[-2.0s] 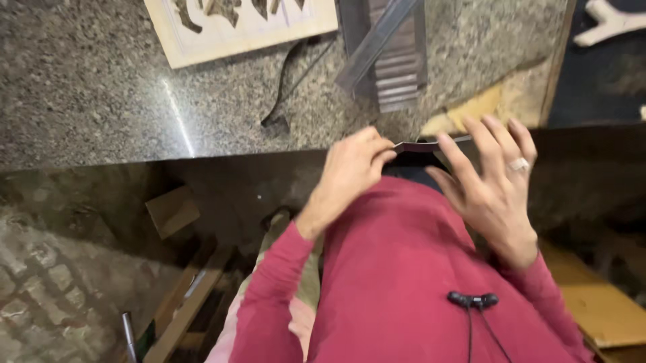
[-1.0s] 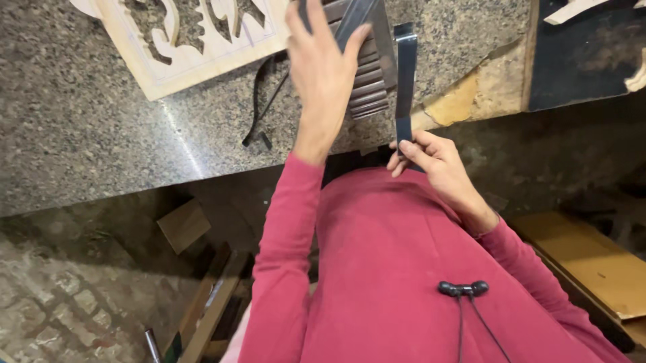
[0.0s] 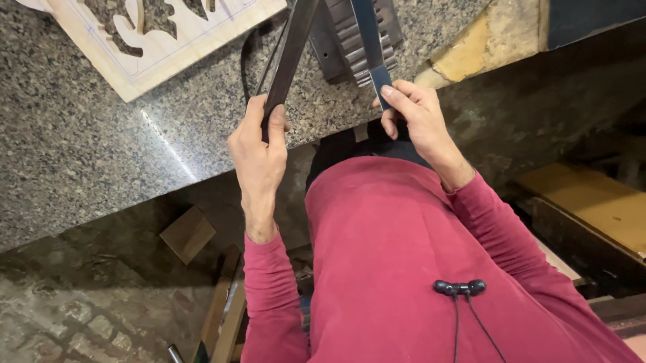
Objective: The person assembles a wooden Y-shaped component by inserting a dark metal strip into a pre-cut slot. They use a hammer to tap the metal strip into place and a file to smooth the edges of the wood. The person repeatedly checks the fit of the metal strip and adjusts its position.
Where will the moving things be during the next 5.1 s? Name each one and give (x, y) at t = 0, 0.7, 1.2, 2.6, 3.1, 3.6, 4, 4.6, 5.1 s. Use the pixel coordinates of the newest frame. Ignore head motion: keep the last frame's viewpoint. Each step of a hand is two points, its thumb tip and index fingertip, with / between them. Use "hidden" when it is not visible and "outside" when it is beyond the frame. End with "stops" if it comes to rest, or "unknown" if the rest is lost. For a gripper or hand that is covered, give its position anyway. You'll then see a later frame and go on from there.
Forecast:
bent dark blue metal strip: (371, 42) (365, 38) (369, 39) (367, 39) (350, 45) stops
long flat steel file: (293, 45) (337, 99) (340, 94) (336, 91) (315, 95) (327, 96) (329, 93) (324, 98) (323, 86)
wooden-handled hammer: hidden hidden hidden hidden hidden hidden (462, 98) (472, 122) (459, 7)
left hand: (279, 106)/(276, 100) (312, 118)/(319, 101) (317, 110)/(326, 91) (310, 106)/(323, 91) (294, 112)/(305, 96) (302, 110)/(313, 97) (307, 110)/(319, 94) (307, 113)/(321, 96) (308, 107)/(318, 88)

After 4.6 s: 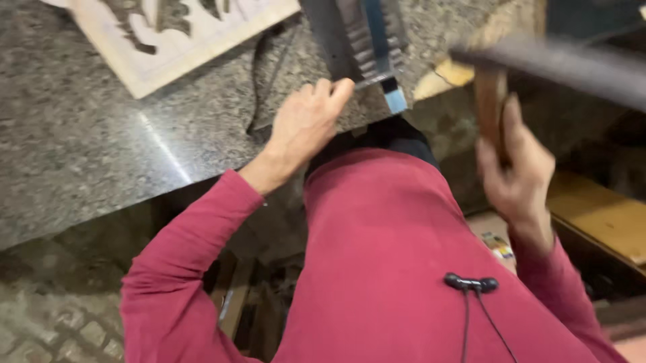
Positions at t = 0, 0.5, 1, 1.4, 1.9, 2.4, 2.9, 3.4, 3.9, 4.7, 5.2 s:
bent dark blue metal strip: (378, 42) (378, 42) (526, 78) (602, 13) outside outside outside outside outside outside outside
long flat steel file: (343, 89) (345, 76) outside outside stops
wooden-handled hammer: (492, 113) outside outside stops
left hand: (326, 104)/(342, 86) (329, 97)/(341, 77) outside (518, 53)/outside outside outside outside outside outside outside outside
right hand: (481, 134)/(505, 90) (443, 72)/(452, 26) (508, 78)/(508, 69) (609, 9)/(587, 2) outside outside outside outside outside outside outside

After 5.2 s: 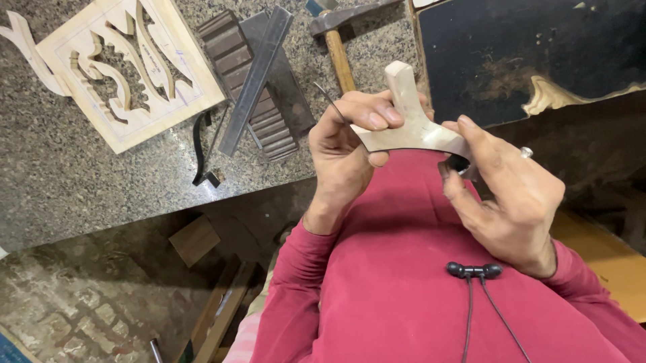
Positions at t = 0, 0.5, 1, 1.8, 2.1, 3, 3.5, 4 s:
bent dark blue metal strip: (392, 150) (391, 155) (389, 155) (387, 154) (387, 156) (359, 101) (338, 129) (262, 172)
Y-shaped wooden piece marked T: (417, 134) (417, 138) (416, 138) (414, 140) (418, 140) (475, 44) (465, 37) (465, 37)
left hand: (383, 158)/(378, 126) (379, 172)/(375, 131) (380, 168)/(373, 130) (393, 165)/(373, 130) (403, 162)/(378, 128) (364, 112)/(357, 98) (340, 133)/(341, 113) (266, 182)/(266, 173)
right hand: (450, 163)/(466, 113) (453, 165)/(465, 117) (453, 167)/(465, 120) (452, 173)/(465, 130) (454, 171)/(466, 129) (489, 64)/(498, 42) (387, 108)/(383, 87) (323, 165)/(322, 184)

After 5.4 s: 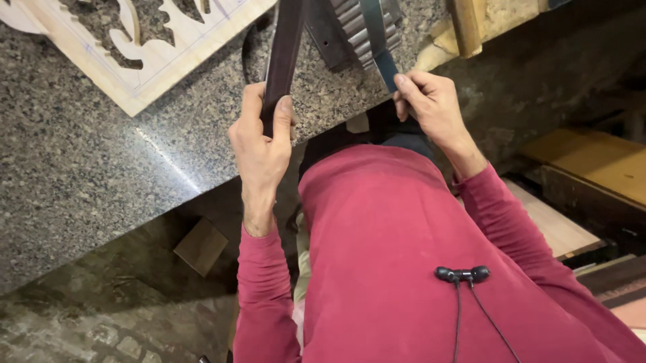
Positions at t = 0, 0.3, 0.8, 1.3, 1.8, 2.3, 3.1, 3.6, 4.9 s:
bent dark blue metal strip: (376, 35) (374, 35) (370, 36) (368, 35) (367, 38) (365, 39) (364, 37) (361, 43) (360, 48)
long flat steel file: (286, 45) (349, 57) (354, 72) (351, 73) (348, 78) (347, 79) (341, 68) (346, 85) (348, 87)
wooden-handled hammer: (464, 15) (464, 15) (464, 15) (464, 15) (464, 15) (464, 15) (464, 15) (464, 15) (457, 32)
left hand: (286, 96)/(279, 90) (314, 107)/(312, 93) (312, 108)/(320, 92) (312, 112)/(321, 93) (309, 112)/(320, 95) (308, 115)/(318, 97) (304, 106)/(312, 91) (310, 117)/(319, 100) (310, 120)/(321, 100)
right hand: (400, 79)/(397, 98) (396, 80)/(392, 99) (394, 80)/(391, 100) (394, 81)/(391, 102) (394, 83)/(390, 103) (388, 81)/(381, 86) (380, 71)/(374, 80) (377, 76)/(367, 74) (425, 41)/(431, 34)

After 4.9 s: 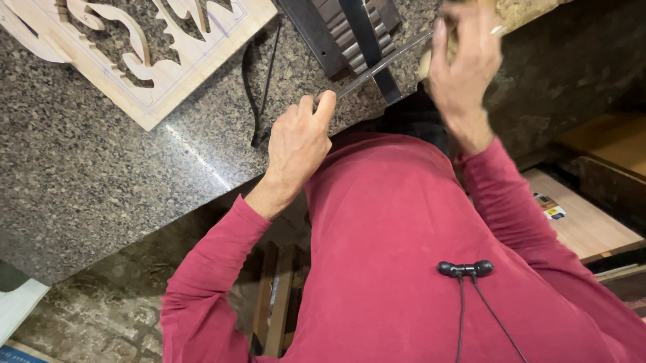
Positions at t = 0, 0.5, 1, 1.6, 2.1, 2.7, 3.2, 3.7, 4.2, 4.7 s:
bent dark blue metal strip: (366, 42) (366, 42) (366, 42) (366, 42) (373, 36) (372, 26) outside outside outside outside
long flat steel file: (348, 89) (343, 88) (341, 88) (343, 99) (344, 34) outside outside outside stops
wooden-handled hammer: (474, 15) (523, 45) (506, 126) (499, 41) (474, 1) stops
left hand: (313, 121)/(323, 100) (313, 120)/(322, 101) (311, 120)/(322, 98) (315, 119)/(323, 99) (328, 87)/(319, 72) (330, 26)/outside (370, 14)/outside outside outside outside
right hand: (436, 30)/(443, 21) (519, 2)/(516, 19) (485, 148)/(525, 112) (484, 69)/(508, 10) (402, 102)/(399, 77) (357, 63)/(363, 35) (412, 11)/outside outside outside outside

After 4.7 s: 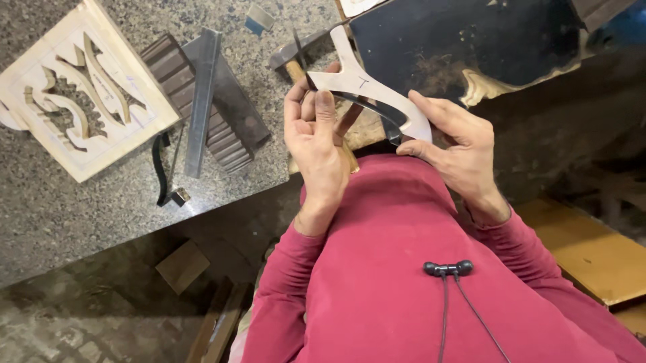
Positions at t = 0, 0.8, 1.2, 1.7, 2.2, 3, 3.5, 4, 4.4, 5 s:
bent dark blue metal strip: (348, 98) (364, 111) (361, 117) (364, 102) (365, 106) (374, 130) (368, 126) (312, 99) (290, 101) outside
wooden-handled hammer: (315, 109) (315, 109) (315, 109) (315, 109) (315, 109) (315, 109) (315, 109) (315, 109) (335, 102) outside
Y-shaped wooden piece marked T: (367, 85) (394, 95) (393, 103) (393, 90) (394, 91) (412, 112) (402, 109) (430, 40) (433, 57) (433, 57)
left hand: (322, 93)/(316, 74) (356, 116)/(347, 81) (321, 121)/(354, 96) (344, 98)/(345, 77) (346, 103)/(337, 92) (356, 128)/(351, 121) (350, 129)/(344, 120) (303, 97)/(304, 79) (282, 94)/(283, 73) outside
right hand: (399, 152)/(415, 93) (408, 138)/(403, 100) (410, 144)/(402, 108) (410, 128)/(408, 95) (431, 122)/(411, 93) (423, 145)/(420, 115) (412, 140)/(402, 110) (387, 81)/(396, 55) (323, 111)/(330, 70) outside

